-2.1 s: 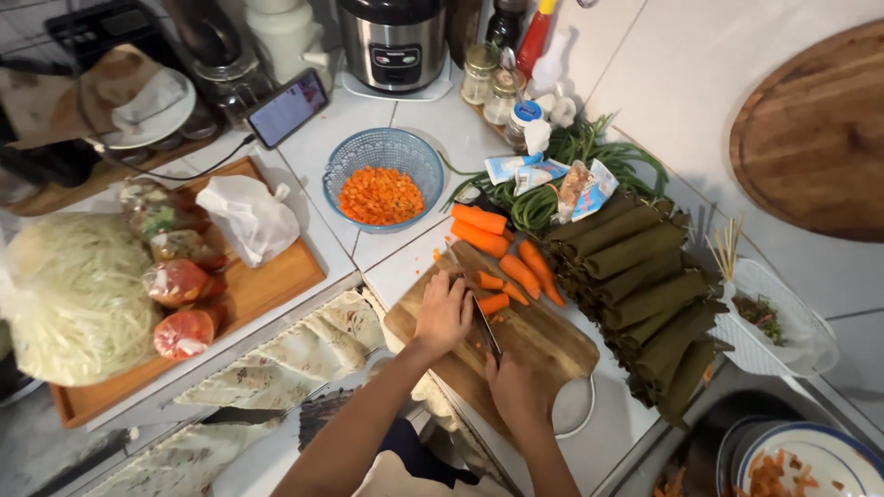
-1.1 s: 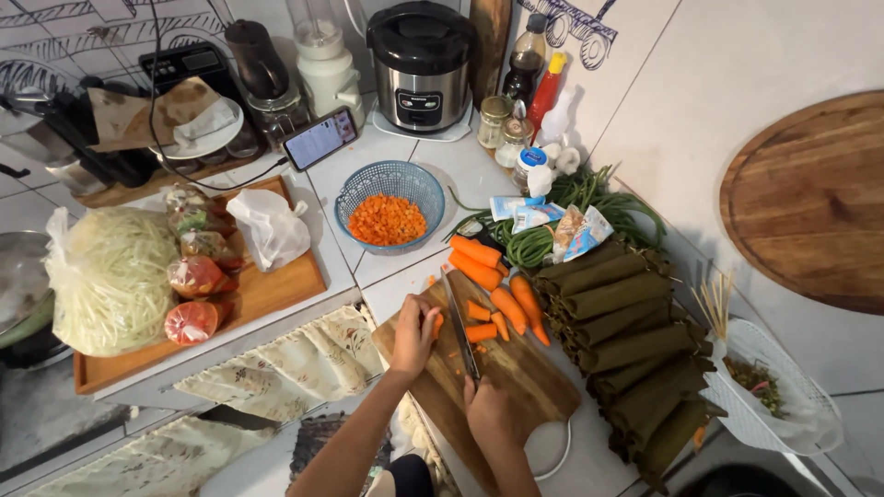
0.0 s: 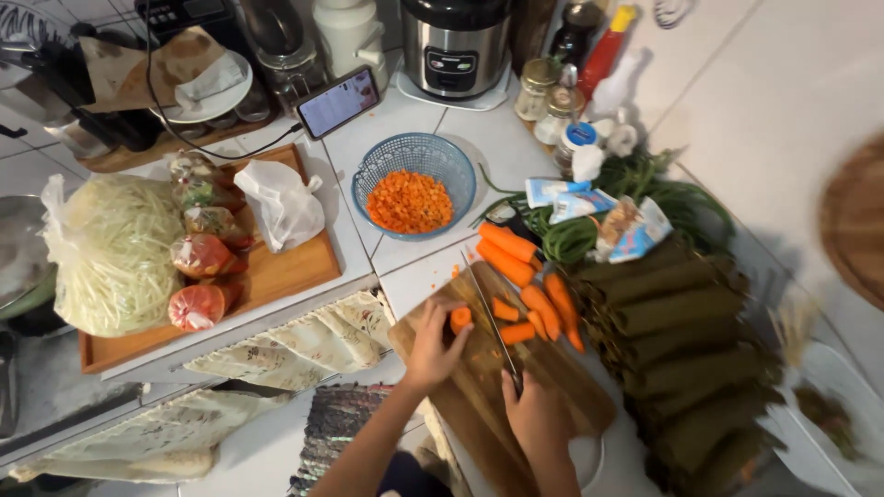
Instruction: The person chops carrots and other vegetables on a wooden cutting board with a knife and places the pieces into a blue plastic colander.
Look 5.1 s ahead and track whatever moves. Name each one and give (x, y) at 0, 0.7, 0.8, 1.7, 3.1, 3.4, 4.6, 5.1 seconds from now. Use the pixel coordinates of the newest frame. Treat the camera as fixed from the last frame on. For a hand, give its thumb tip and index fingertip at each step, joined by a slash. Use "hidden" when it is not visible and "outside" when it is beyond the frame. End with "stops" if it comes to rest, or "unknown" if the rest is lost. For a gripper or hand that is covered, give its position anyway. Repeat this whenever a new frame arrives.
kitchen knife with black handle: (497, 335) (499, 355) (499, 356) (489, 314) (484, 318) (483, 317) (494, 336) (489, 330)
right hand: (505, 374)/(519, 394) (499, 389)/(513, 387) (499, 390)/(513, 389) (497, 355)/(510, 370) (493, 354)/(511, 385) (493, 356)/(508, 385) (511, 386)/(524, 421) (505, 383)/(521, 421)

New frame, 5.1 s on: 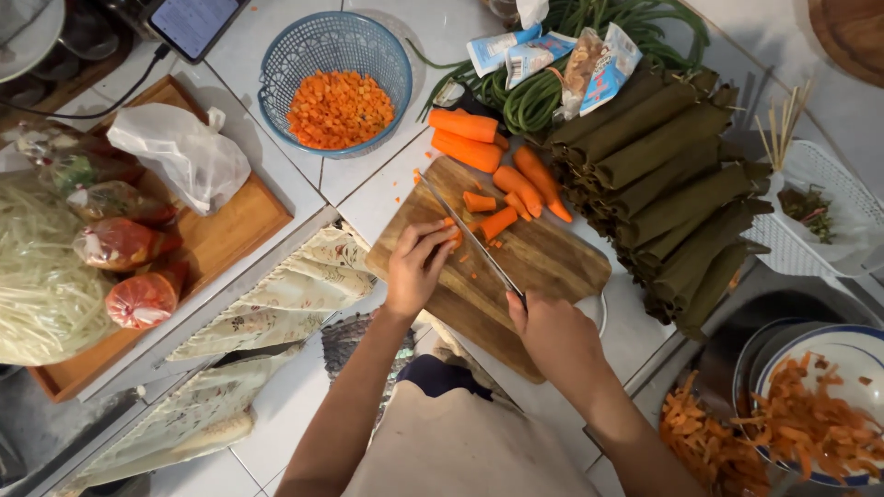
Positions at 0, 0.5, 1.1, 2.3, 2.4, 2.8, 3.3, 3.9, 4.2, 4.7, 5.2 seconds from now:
kitchen knife with black handle: (478, 246) (460, 231) (458, 225) (486, 248) (487, 248) (488, 250) (486, 255) (482, 248) (475, 241) (458, 228) (459, 232)
right hand: (508, 297)/(532, 328) (481, 268)/(502, 281) (478, 264)/(497, 277) (521, 299)/(542, 320) (519, 299)/(543, 323) (520, 302)/(549, 328) (516, 303)/(545, 330) (512, 294)/(543, 314) (505, 283)/(535, 302) (483, 268)/(505, 281) (483, 274)/(502, 282)

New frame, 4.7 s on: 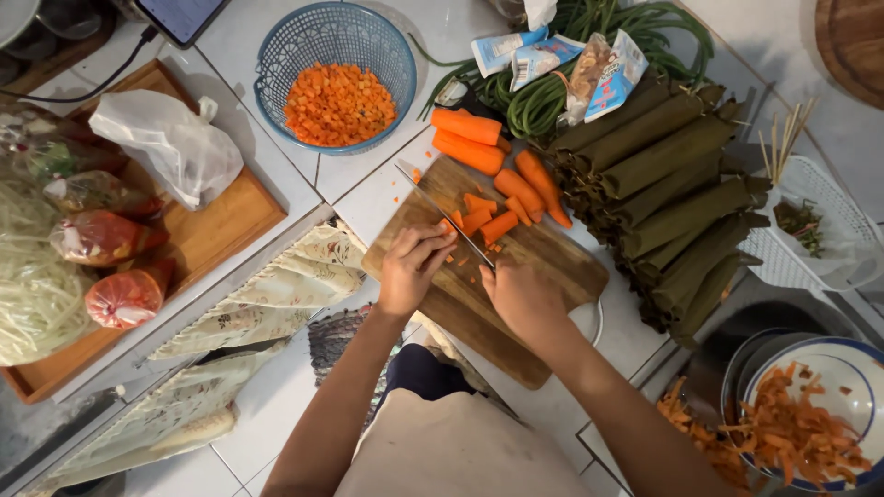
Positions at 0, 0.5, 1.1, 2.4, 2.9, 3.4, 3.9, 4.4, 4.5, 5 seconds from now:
kitchen knife with black handle: (457, 229) (458, 234) (489, 252) (491, 260) (489, 261) (486, 259) (482, 251) (459, 233) (459, 233) (445, 226)
right hand: (481, 271)/(503, 285) (481, 276)/(499, 285) (523, 302)/(545, 322) (527, 311)/(559, 336) (524, 310)/(555, 334) (517, 309)/(550, 333) (508, 290)/(542, 321) (481, 270)/(509, 296) (478, 270)/(501, 293) (461, 263)/(474, 272)

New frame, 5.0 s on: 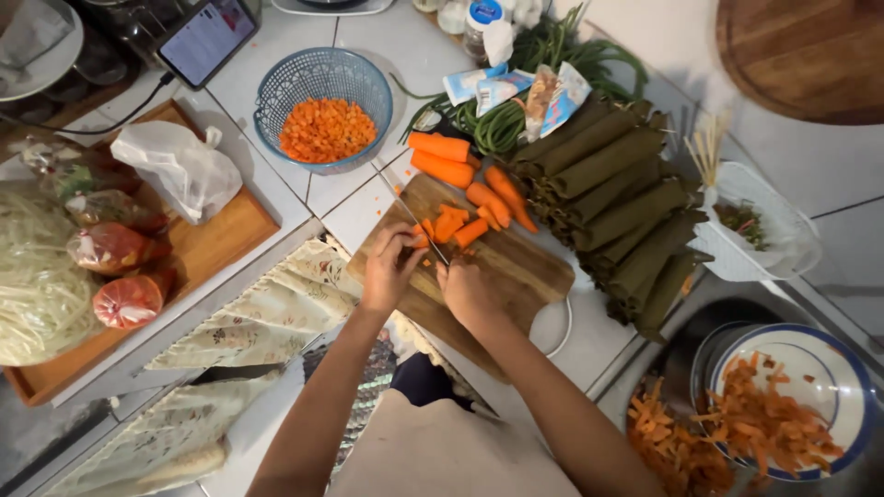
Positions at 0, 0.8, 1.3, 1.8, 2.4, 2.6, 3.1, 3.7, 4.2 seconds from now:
kitchen knife with black handle: (424, 232) (428, 235) (427, 227) (428, 226) (444, 230) (445, 230) (443, 230) (436, 230) (435, 234)
left hand: (423, 249)/(411, 241) (431, 257)/(419, 249) (432, 256)/(422, 248) (431, 256)/(422, 246) (433, 251)/(429, 243) (432, 252)/(428, 245) (432, 254)/(432, 247) (431, 255)/(433, 245) (428, 256)/(428, 250)
right hand: (439, 265)/(452, 275) (446, 270)/(466, 283) (446, 267)/(463, 279) (445, 258)/(466, 277) (466, 265)/(486, 286) (466, 266)/(487, 288) (464, 267)/(487, 294) (452, 261)/(469, 282) (449, 273)/(467, 290)

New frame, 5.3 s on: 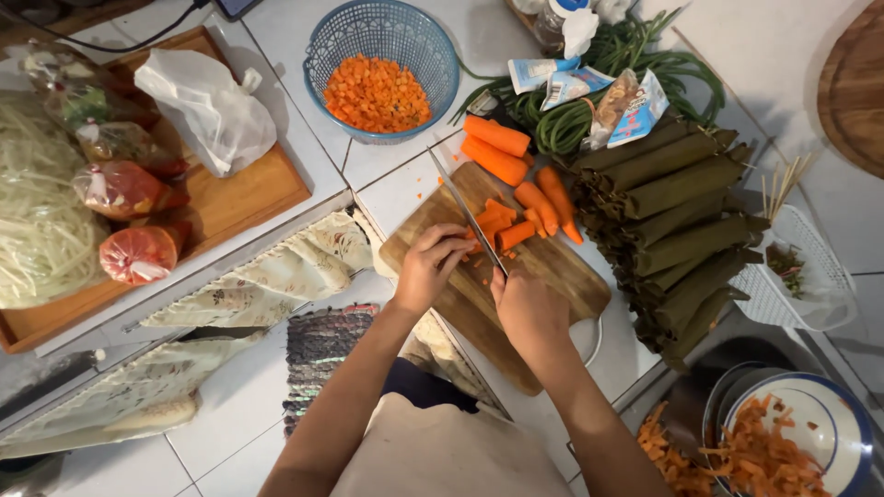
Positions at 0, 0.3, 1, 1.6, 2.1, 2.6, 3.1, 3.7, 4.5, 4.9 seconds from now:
kitchen knife with black handle: (478, 231) (472, 231) (482, 232) (479, 236) (468, 225) (465, 223) (458, 221) (462, 233) (490, 233) (474, 238)
right hand: (494, 272)/(512, 295) (482, 269)/(503, 289) (502, 276)/(522, 304) (501, 280)/(521, 307) (483, 265)/(503, 291) (478, 264)/(492, 283) (470, 262)/(479, 283) (477, 279)/(487, 301) (508, 276)/(515, 304) (496, 284)/(513, 311)

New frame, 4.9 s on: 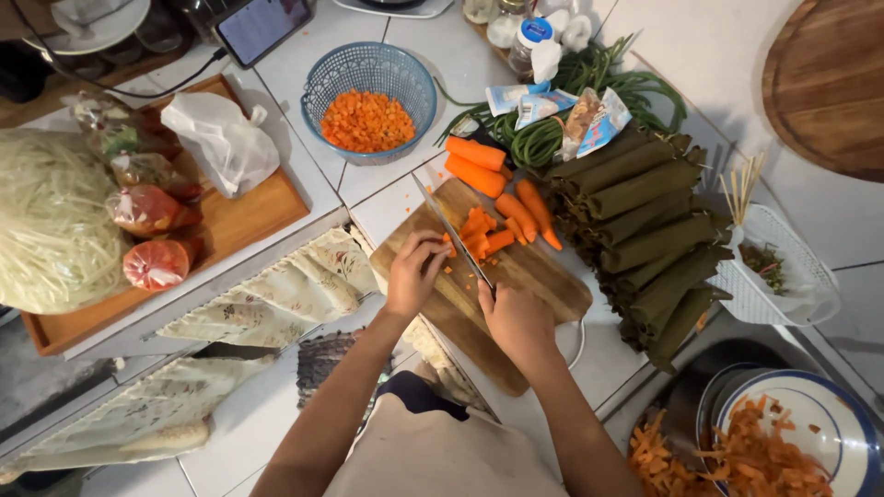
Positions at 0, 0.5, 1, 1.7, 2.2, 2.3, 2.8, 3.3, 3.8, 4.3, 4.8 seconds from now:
kitchen knife with black handle: (460, 244) (459, 247) (456, 245) (450, 239) (448, 235) (447, 233) (444, 234) (459, 263) (465, 266) (470, 272) (465, 291)
right hand: (481, 286)/(500, 312) (474, 290)/(493, 316) (471, 285)/(487, 309) (462, 275)/(479, 297) (455, 268)/(469, 292) (454, 269)/(464, 292) (449, 269)/(458, 289) (467, 312)/(476, 337) (473, 298)/(491, 296) (481, 320)/(495, 338) (473, 332)/(489, 355)

